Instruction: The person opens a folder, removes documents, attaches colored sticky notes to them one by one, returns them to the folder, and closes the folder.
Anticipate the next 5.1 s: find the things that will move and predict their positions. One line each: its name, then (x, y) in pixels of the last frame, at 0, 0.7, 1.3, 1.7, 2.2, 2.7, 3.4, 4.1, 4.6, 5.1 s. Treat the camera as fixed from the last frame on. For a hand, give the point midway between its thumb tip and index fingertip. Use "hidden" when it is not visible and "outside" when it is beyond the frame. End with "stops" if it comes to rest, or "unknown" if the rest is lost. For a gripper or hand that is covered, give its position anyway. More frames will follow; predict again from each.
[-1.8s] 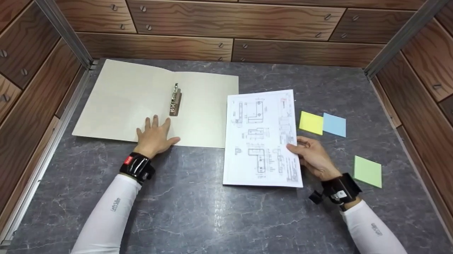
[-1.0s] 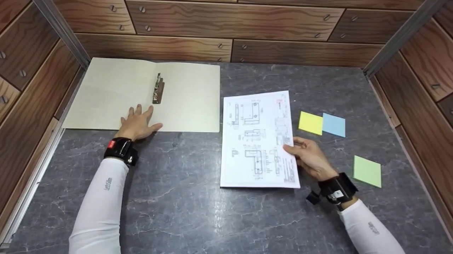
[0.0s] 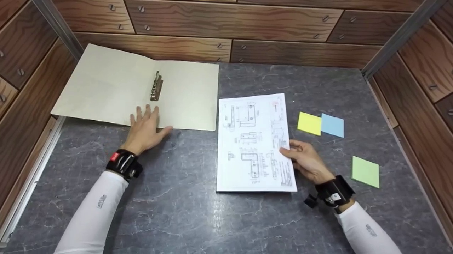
stack of white technical drawings: (255, 143) (252, 152) (251, 163) (251, 164) stops
left hand: (173, 121) (224, 163) (231, 177) (231, 178) stops
right hand: (284, 148) (280, 156) (280, 164) (288, 160) (284, 161) (276, 171) (279, 171) (302, 131) (307, 124) (308, 125)

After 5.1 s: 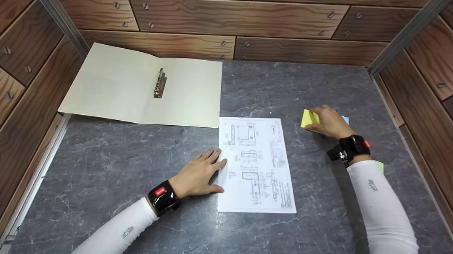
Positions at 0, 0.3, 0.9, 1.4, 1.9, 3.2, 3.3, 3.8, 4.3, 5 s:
yellow sticky note pad: (311, 119) (312, 118) (311, 124) (300, 128) (277, 136) (247, 152) (246, 151) (242, 146) stops
left hand: (232, 177) (232, 177) (232, 171) (229, 151) (228, 143) (244, 151) (243, 150) (239, 146) (242, 149) (242, 148)
right hand: (311, 122) (313, 122) (313, 121) (307, 120) (284, 128) (256, 142) (255, 142) (253, 152) (245, 162) (248, 159)

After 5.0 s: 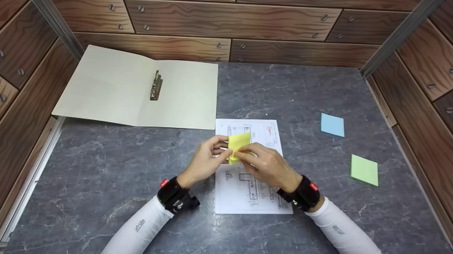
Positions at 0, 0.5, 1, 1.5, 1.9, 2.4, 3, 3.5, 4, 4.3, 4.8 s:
yellow sticky note pad: (239, 148) (240, 147) (240, 155) (240, 157) stops
single yellow sticky note: hidden hidden (241, 145) (240, 147) (245, 149) (240, 156) (240, 153) (240, 150) (242, 147) (244, 149) (247, 146)
right hand: (245, 160) (246, 159) (252, 154) (255, 151) (259, 147) (256, 151) (241, 169) (248, 159) (255, 152) (257, 149) (260, 146)

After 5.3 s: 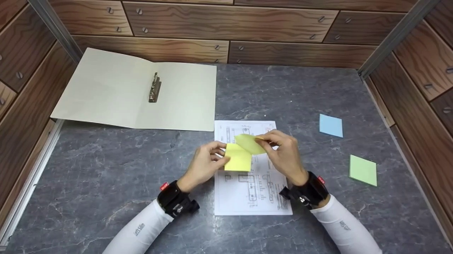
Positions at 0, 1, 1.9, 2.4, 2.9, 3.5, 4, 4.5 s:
yellow sticky note pad: (238, 158) (237, 155) (223, 148) (181, 148) (147, 153) (124, 153) stops
single yellow sticky note: (251, 144) (259, 135) (265, 131) (263, 136) (266, 142) (265, 143) (266, 145) (263, 143)
left hand: (236, 157) (234, 155) (220, 150) (180, 148) (147, 151) (124, 152) (125, 153) (148, 144)
right hand: (262, 143) (272, 136) (276, 133) (275, 138) (277, 143) (278, 146) (277, 147) (274, 145)

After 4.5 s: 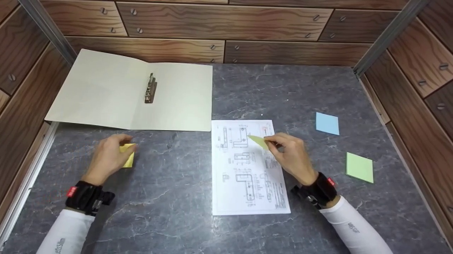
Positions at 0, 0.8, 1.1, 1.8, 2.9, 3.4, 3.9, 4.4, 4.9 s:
single yellow sticky note: (260, 142) (249, 136) (245, 134) (233, 126) (227, 127) (226, 130) (225, 132) (226, 134) (225, 138)
left hand: (145, 145) (222, 170) (235, 177) unknown
right hand: (271, 144) (259, 139) (256, 138) (244, 130) (238, 128) (236, 132) (233, 139) (233, 146) (231, 147)

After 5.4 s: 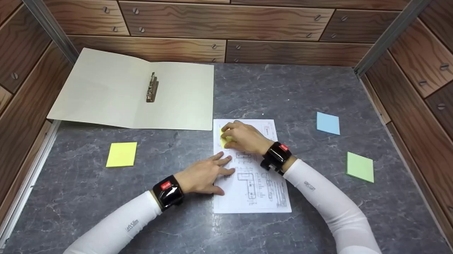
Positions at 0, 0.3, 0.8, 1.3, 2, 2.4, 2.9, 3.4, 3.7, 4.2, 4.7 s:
right hand: (230, 146) (229, 146) (231, 144) (239, 143) (247, 142) (248, 142) (248, 144) (249, 144) (257, 142) (271, 131) (270, 132)

